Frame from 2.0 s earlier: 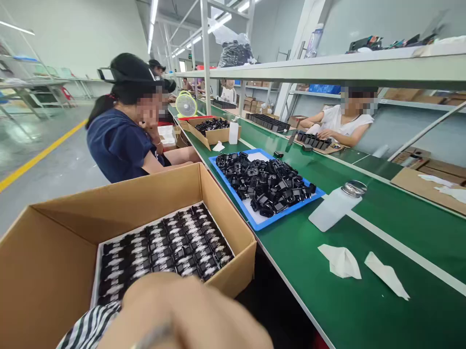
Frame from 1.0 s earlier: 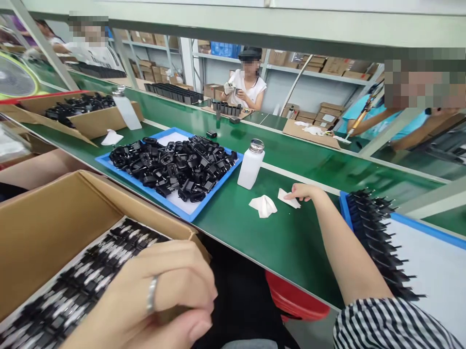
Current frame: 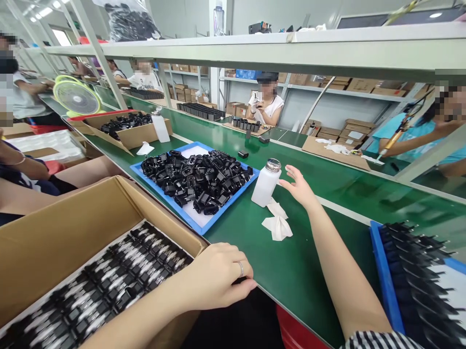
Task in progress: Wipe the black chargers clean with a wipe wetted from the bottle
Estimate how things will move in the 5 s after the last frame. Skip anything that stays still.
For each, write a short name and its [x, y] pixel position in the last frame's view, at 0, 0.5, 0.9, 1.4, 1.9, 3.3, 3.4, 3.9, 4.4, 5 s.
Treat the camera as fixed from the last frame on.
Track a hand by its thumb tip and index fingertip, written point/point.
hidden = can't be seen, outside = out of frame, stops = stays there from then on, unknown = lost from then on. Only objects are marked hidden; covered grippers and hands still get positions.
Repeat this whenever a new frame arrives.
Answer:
crumpled white wipe: [277, 228] [277, 228] [277, 228] [277, 228] [277, 228] [277, 228] [277, 228] [277, 228] [267, 218] [264, 218]
black charger body: [243, 153] [243, 153] [243, 153] hidden hidden [304, 170] [315, 170] [261, 200] [243, 223] [242, 222]
left hand: [252, 282]/[248, 282] [253, 281]/[249, 279] [252, 283]/[249, 281] [280, 182]/[273, 162] [281, 181]/[271, 163] [253, 179]/[256, 167] [257, 177]/[260, 166] [265, 202]/[265, 196] [245, 229]/[244, 220] [245, 230]/[241, 222]
right hand: [279, 181]/[284, 167] [275, 170]/[283, 157] [275, 169]/[284, 155] [277, 170]/[275, 160] [277, 170]/[274, 161] [296, 175]/[303, 169] [302, 171]/[315, 163] [284, 207]/[289, 193] [268, 212]/[269, 208] [262, 212]/[266, 216]

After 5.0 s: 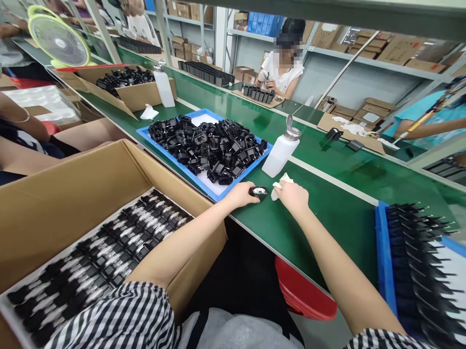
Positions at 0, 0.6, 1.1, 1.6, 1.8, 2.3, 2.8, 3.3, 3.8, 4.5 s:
folded white wipe: [285, 181] [286, 183] [287, 182] [293, 186] stops
crumpled white wipe: [277, 191] [282, 196] [288, 196] hidden hidden hidden hidden hidden hidden [298, 198]
black charger body: [258, 193] [258, 196] [259, 196] [260, 194] [258, 194] [261, 194] [262, 192] [260, 194] [262, 195] outside
black charger cap with plug pins: hidden hidden [229, 178] [263, 186] [258, 189] [261, 189] [264, 188] [262, 189] [262, 189] outside
left hand: [259, 200]/[255, 193] [247, 195]/[254, 182] [226, 176]/[227, 177] [254, 195]/[255, 179] [258, 196]/[257, 186] [258, 197]/[255, 192] [258, 198]/[253, 195] [259, 199]/[256, 196] [258, 202]/[259, 193] [309, 241]/[309, 217]
right hand: [277, 185]/[279, 189] [284, 190]/[290, 190] [294, 183]/[286, 184] [267, 188]/[262, 183] [263, 191]/[258, 183] [261, 197]/[259, 190] [260, 196]/[261, 193] [264, 196]/[264, 192] [261, 201]/[260, 188] outside

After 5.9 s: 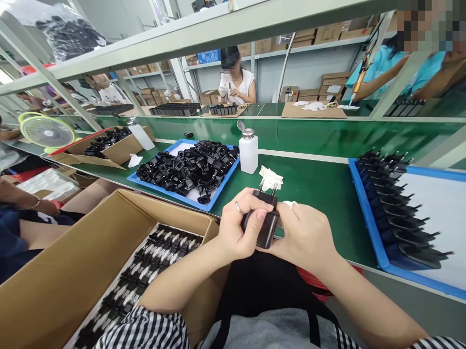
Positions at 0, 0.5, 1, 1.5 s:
black charger body: [261, 226] [261, 222] [252, 185] [252, 191]
black charger cap with plug pins: [266, 199] [266, 195] [256, 181] [255, 187]
left hand: [261, 210]/[271, 211] [251, 210]/[257, 200] [261, 196]/[253, 181] [259, 197]/[252, 188]
right hand: [255, 224]/[276, 223] [251, 230]/[270, 194] [254, 186]/[252, 183] [253, 187]/[252, 184]

